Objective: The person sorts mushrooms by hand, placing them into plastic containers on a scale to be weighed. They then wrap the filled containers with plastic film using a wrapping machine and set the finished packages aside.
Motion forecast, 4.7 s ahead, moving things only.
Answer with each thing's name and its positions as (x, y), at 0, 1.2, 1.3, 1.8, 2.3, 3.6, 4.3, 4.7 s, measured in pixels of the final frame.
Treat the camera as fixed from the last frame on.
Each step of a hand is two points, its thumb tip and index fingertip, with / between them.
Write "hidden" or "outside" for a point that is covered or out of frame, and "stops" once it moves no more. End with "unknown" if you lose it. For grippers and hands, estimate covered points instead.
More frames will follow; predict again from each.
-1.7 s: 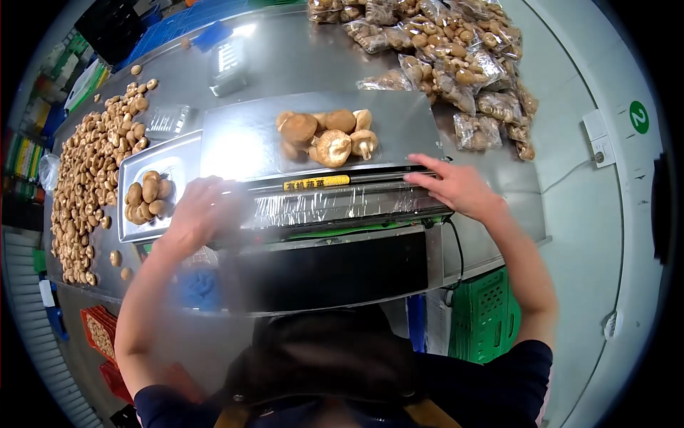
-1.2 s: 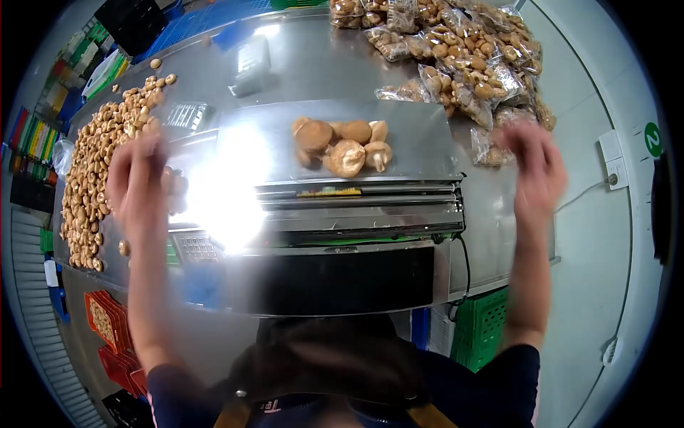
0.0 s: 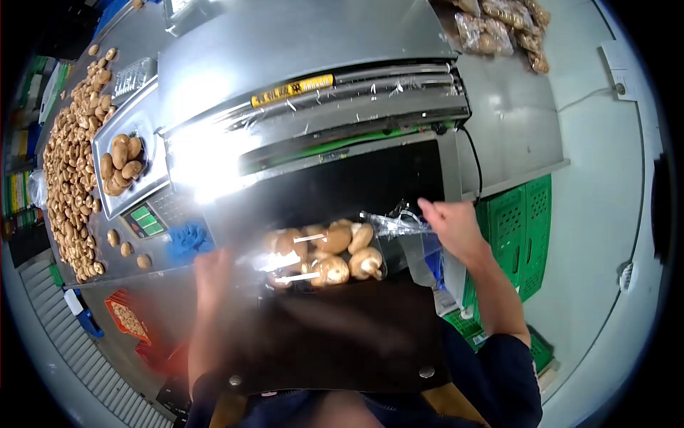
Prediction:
clear tray of mushrooms: (325, 255) (282, 205) (301, 47) hidden hidden outside stops
clear tray of mushrooms: (122, 164) (122, 164) (122, 164) (121, 166) (118, 126) (278, 28) (272, 28) (272, 28)
clear plastic wrapping film: (331, 110) (331, 110) (331, 110) (331, 110) (331, 110) (331, 110) (308, 111) (285, 47)
left hand: (229, 244)/(233, 268) (209, 236)/(229, 223) (147, 230)/(155, 218) (109, 200)/(107, 186) (103, 173)/(99, 157) (215, 70)/(214, 55) (201, 153)/(203, 138) (129, 20)/(133, 4)
right hand: (421, 206)/(436, 222) (277, 177)/(273, 176) (300, 8)/(291, 21) (143, 144)/(141, 118) (155, 102)/(149, 67) (365, 8)/(365, 10) (412, 86)/(399, 80) outside

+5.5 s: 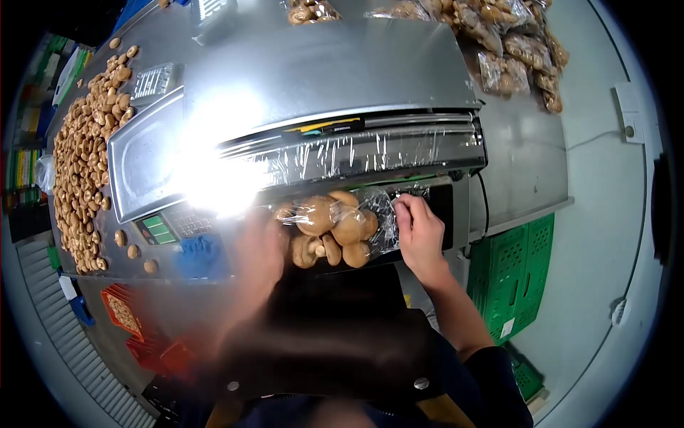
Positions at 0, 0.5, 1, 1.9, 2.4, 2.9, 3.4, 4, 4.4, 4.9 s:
clear tray of mushrooms: (326, 229) (320, 292) (335, 330) (327, 278) hidden hidden hidden hidden hidden hidden
clear tray of mushrooms: hidden hidden hidden hidden hidden (100, 122) (132, 97) (127, 104) (87, 140) (114, 249)
clear plastic wrapping film: (342, 163) (329, 158) stops
left hand: (266, 221)/(265, 217) (237, 265)/(241, 292) (306, 311)/(305, 305) (286, 292)/(319, 291) (154, 280)/(150, 272) (133, 242)/(116, 231) (124, 248)/(116, 235) (108, 234)/(97, 228) (95, 247)/(85, 242) (106, 260)/(109, 259)
right hand: (399, 206)/(402, 202) (425, 244)/(433, 266) (314, 309)/(320, 312) (366, 227)/(365, 243) (277, 53)/(279, 59) (112, 131)/(115, 122) (152, 103)/(145, 73) (143, 109)/(138, 80) (87, 142)/(85, 106) (102, 231)/(113, 217)

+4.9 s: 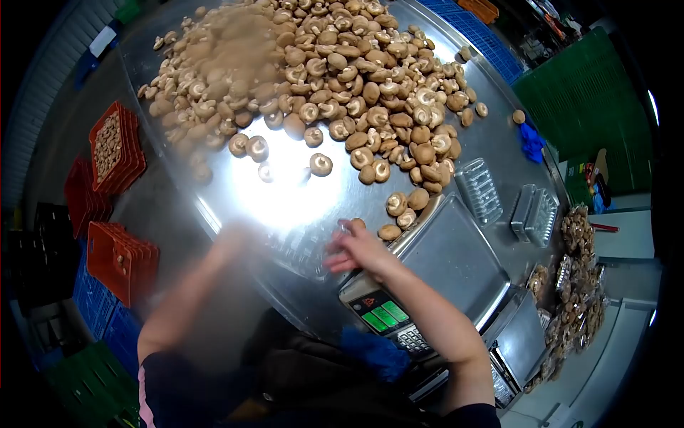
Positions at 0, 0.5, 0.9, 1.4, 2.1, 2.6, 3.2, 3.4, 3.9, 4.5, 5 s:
clear tray of mushrooms: (297, 248) (365, 167) (378, 133) (384, 153) (435, 282) (437, 279) (437, 279) (437, 279) (437, 279) (434, 273) (495, 317)
left hand: (257, 228)/(260, 231) (333, 149)/(337, 145) (347, 125)/(352, 118) (349, 156)/(351, 135) (391, 264)/(401, 244) (373, 177)/(379, 161) (456, 317)/(478, 288) (462, 309)/(482, 275) (458, 291)/(469, 272) (414, 267)/(419, 249) (480, 321)/(487, 298)
right hand: (333, 235)/(341, 223) (394, 171)/(389, 178) (407, 143)/(406, 134) (426, 180)/(429, 162) (467, 314)/(465, 300) (431, 175)/(429, 170) (506, 303)/(508, 293) (493, 322)/(498, 311) (458, 303)/(482, 288) (482, 304)/(482, 296) (517, 347)/(522, 337)

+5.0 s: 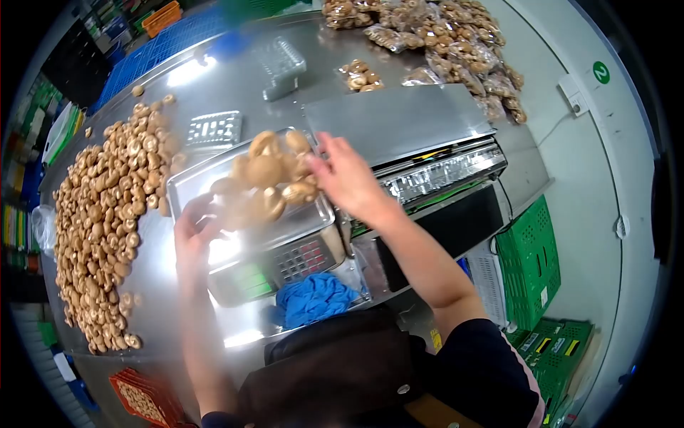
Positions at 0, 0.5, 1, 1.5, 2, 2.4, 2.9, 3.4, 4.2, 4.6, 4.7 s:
clear tray of mushrooms: (267, 178) (428, 117) (436, 115) stops
clear tray of mushrooms: (215, 128) (215, 128) (215, 128) (208, 134) (201, 136) (204, 136) (205, 136) (137, 255) (118, 242) (122, 247) (124, 248)
left hand: (220, 217)/(214, 196) (403, 128)/(389, 116) (302, 163)/(304, 158) (188, 278)/(173, 263) (149, 258)/(135, 252) (149, 272)/(142, 263) (155, 310)/(153, 306) (123, 274)/(134, 265) (118, 269)/(119, 263) (124, 274)/(119, 268) (125, 277)/(121, 270)
right hand: (310, 158)/(321, 139) (459, 109)/(457, 103) (358, 82)/(362, 84) (227, 148)/(217, 118) (219, 148)/(210, 117) (207, 123)/(201, 117) (222, 149)/(215, 111) (143, 253)/(128, 253) (126, 222)/(127, 226) (132, 226)/(131, 226) (137, 228)/(135, 227)

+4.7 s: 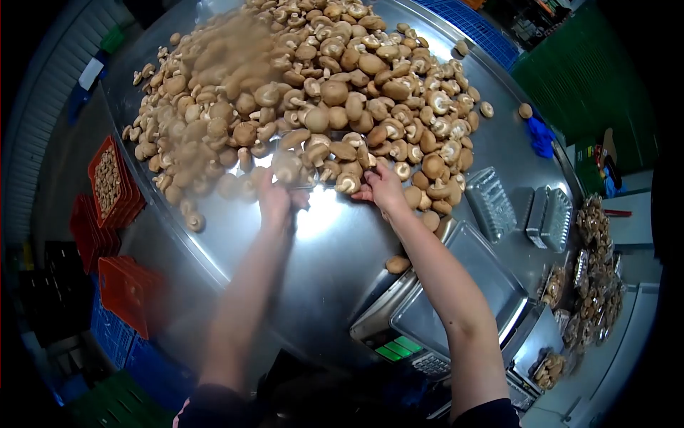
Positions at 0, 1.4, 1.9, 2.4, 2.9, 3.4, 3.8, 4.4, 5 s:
clear tray of mushrooms: (324, 160) (470, 298) stops
brown mushroom: hidden (430, 332) (437, 336) (405, 351) hidden hidden hidden hidden hidden
brown mushroom: hidden (467, 351) (469, 350) (444, 373) hidden hidden hidden hidden hidden
brown mushroom: hidden (491, 335) (491, 335) (491, 335) (481, 345) (470, 354) (522, 306) hidden hidden
left hand: (284, 180)/(285, 165) (419, 315)/(428, 295) (436, 347)/(447, 331) (407, 362)/(423, 344) (311, 302)/(312, 286) (327, 309)/(318, 288) (472, 332)/(489, 291) (475, 326)/(498, 289) (486, 311)/(495, 294)
right hand: (366, 172)/(360, 163) (463, 352)/(480, 341) (464, 357)/(482, 344) (432, 382)/(457, 368) (482, 323)/(498, 319) (468, 361)/(485, 350) (514, 325)/(531, 308) (487, 305)/(495, 274) (494, 311)/(501, 289)

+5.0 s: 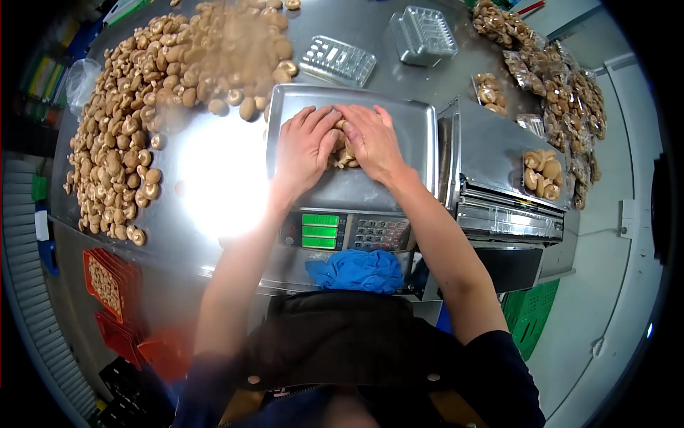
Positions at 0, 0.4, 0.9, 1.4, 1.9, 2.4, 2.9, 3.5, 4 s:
clear tray of mushrooms: (542, 173) (542, 173) (542, 173) (543, 175) (544, 175) (544, 176) (525, 268) (471, 310) (509, 349)
clear plastic wrapping film: (513, 220) (513, 220) (513, 220) (513, 220) (509, 218) (495, 172) (491, 225) (480, 206) (480, 206)
left hand: (334, 133)/(336, 114) (259, 113)/(270, 100) (514, 157)/(507, 141) (517, 177)/(512, 161) (503, 226)/(511, 223) (528, 162)/(511, 135) (511, 269)/(504, 263) (424, 302)/(422, 317) (504, 319)/(511, 309)
right hand: (346, 128)/(343, 106) (478, 197)/(480, 180) (568, 193)/(571, 182) (556, 190)/(552, 180) (562, 236)/(561, 232) (558, 166)/(554, 158) (546, 254)/(540, 255) (515, 292)/(512, 302) (513, 334)/(506, 336)

